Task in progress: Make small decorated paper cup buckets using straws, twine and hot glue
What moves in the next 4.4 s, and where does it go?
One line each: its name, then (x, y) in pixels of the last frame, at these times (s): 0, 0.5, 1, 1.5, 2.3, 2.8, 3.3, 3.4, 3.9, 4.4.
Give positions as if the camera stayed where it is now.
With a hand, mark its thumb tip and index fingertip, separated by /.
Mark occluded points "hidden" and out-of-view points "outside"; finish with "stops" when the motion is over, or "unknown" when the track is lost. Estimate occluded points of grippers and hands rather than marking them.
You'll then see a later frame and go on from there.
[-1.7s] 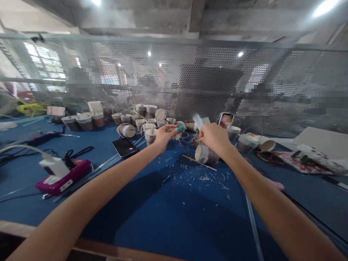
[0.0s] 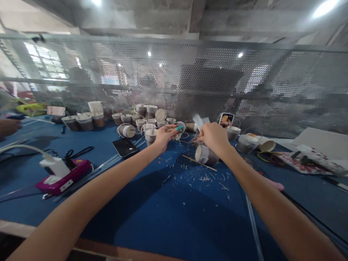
thin twine-wrapped straw: (177, 129) (177, 129) (176, 129) (175, 131) (178, 130) (181, 132) (186, 144) (186, 143) (186, 146) (182, 149)
left hand: (179, 130)/(176, 127) (178, 130)/(175, 127) (179, 129)/(174, 127) (177, 131)/(165, 123) (179, 132)/(174, 125) (180, 134)/(176, 129) (183, 145)/(181, 141) (183, 146)/(182, 143) (185, 148)/(182, 147) (181, 149)/(179, 148)
right hand: (198, 140)/(202, 138) (197, 137)/(198, 137) (196, 137)/(197, 138) (195, 137)/(195, 138) (195, 135)/(195, 137) (196, 135)/(196, 138) (205, 143)/(204, 148) (206, 144)/(204, 149) (207, 144)/(205, 146) (201, 148)/(200, 148)

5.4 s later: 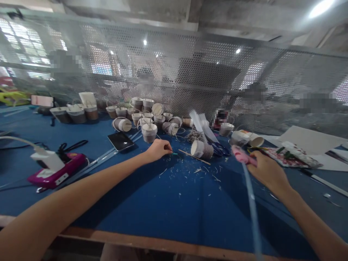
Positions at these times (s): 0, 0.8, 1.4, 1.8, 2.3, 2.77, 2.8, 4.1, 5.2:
pink hot glue gun: (243, 157) (198, 152) (194, 154) (194, 153) (194, 154) (195, 154) (195, 154) (205, 150) (245, 175)
right hand: (250, 163)/(249, 159) (193, 156)/(192, 159) (190, 160)/(191, 161) (191, 160)/(192, 162) (191, 160)/(195, 164) (192, 161)/(195, 166) (192, 161)/(196, 166) (204, 156)/(209, 161) (181, 164)/(182, 160)

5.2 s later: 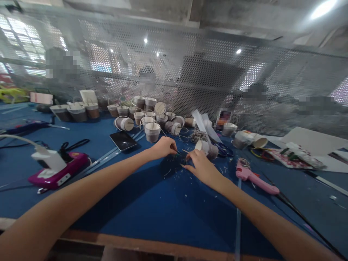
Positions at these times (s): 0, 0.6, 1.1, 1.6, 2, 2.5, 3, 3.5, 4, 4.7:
thin twine-wrapped straw: (180, 154) (186, 152) (189, 154) stops
left hand: (176, 154)/(175, 152) (179, 151)/(179, 149) (182, 153)/(187, 142) (184, 154)/(188, 142) (185, 153)/(187, 143) (184, 155)/(186, 147) (185, 155)/(187, 147) (183, 154)/(184, 151) (185, 156)/(187, 149) (187, 156)/(190, 145)
right hand: (186, 165)/(187, 161) (193, 160)/(191, 163) (197, 159)/(197, 164) (198, 157)/(198, 161) (197, 157)/(199, 161) (197, 159)/(197, 162) (196, 159)/(199, 162) (196, 157)/(197, 160) (196, 163)/(197, 167) (196, 162)/(199, 164)

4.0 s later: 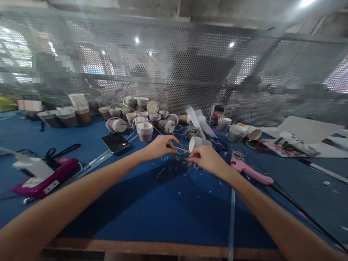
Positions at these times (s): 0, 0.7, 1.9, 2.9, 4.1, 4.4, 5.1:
left hand: (177, 153)/(179, 146) (178, 153)/(181, 142) (176, 151)/(177, 143) (178, 150)/(181, 134) (178, 150)/(180, 138) stops
right hand: (189, 159)/(190, 163) (189, 158)/(192, 160) (187, 151)/(186, 158) (187, 153)/(189, 156) (184, 156)/(191, 157) (185, 155)/(188, 160) (189, 157)/(191, 160)

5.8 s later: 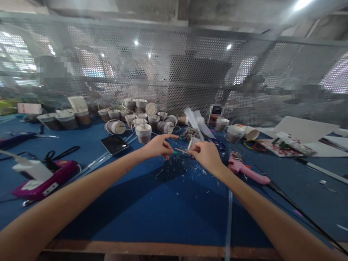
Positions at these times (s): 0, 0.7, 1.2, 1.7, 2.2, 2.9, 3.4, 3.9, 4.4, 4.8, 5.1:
thin twine-wrapped straw: (181, 150) (182, 150) (194, 112) (182, 122) (195, 111) (180, 139) (180, 137) (180, 138) (174, 147) (165, 141) (164, 143)
left hand: (175, 153)/(178, 138) (169, 143)/(173, 137) (164, 139)/(162, 142) (186, 176)/(188, 176) (161, 142)/(161, 140) (169, 148)/(166, 134) (173, 162)/(182, 159) (172, 162)/(181, 153) (162, 138)/(165, 142) (160, 138)/(163, 140) (163, 141)/(163, 140)
right hand: (190, 151)/(191, 155) (190, 148)/(192, 153) (192, 142)/(195, 147) (186, 148)/(191, 153) (192, 142)/(195, 146) (184, 151)/(187, 155) (186, 152)/(188, 155) (187, 151)/(189, 155) (184, 154)/(187, 158) (212, 144)/(221, 137) (208, 145)/(217, 139)

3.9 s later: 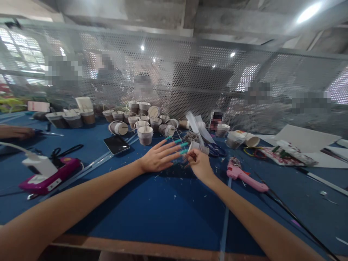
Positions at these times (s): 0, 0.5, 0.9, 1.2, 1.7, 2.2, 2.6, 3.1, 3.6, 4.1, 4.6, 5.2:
blue-handled scissors: (216, 150) (216, 150) (216, 150) (212, 147) (213, 137) (213, 127) (220, 112) (202, 126) (168, 155) (178, 157) (181, 156) (184, 157)
thin twine-wrapped straw: (181, 141) (174, 150) (166, 144) (165, 145) (163, 143) (162, 142) (162, 142) (160, 141) (157, 128) (165, 134) stops
left hand: (171, 164)/(181, 156) (163, 141)/(165, 145) (161, 141)/(164, 142) (164, 143)/(164, 143) (163, 143)/(163, 142) (162, 143)/(163, 141) (162, 142)/(162, 140) (161, 141)/(161, 139) (160, 125)/(160, 124) (172, 133)/(170, 135) (175, 137)/(172, 142) (175, 138)/(173, 142)
right hand: (186, 155)/(188, 158) (184, 157)/(186, 162) (212, 149)/(220, 143) (208, 150)/(217, 144) (211, 133)/(214, 140) (214, 127)/(215, 129) (215, 111)/(220, 115) unknown

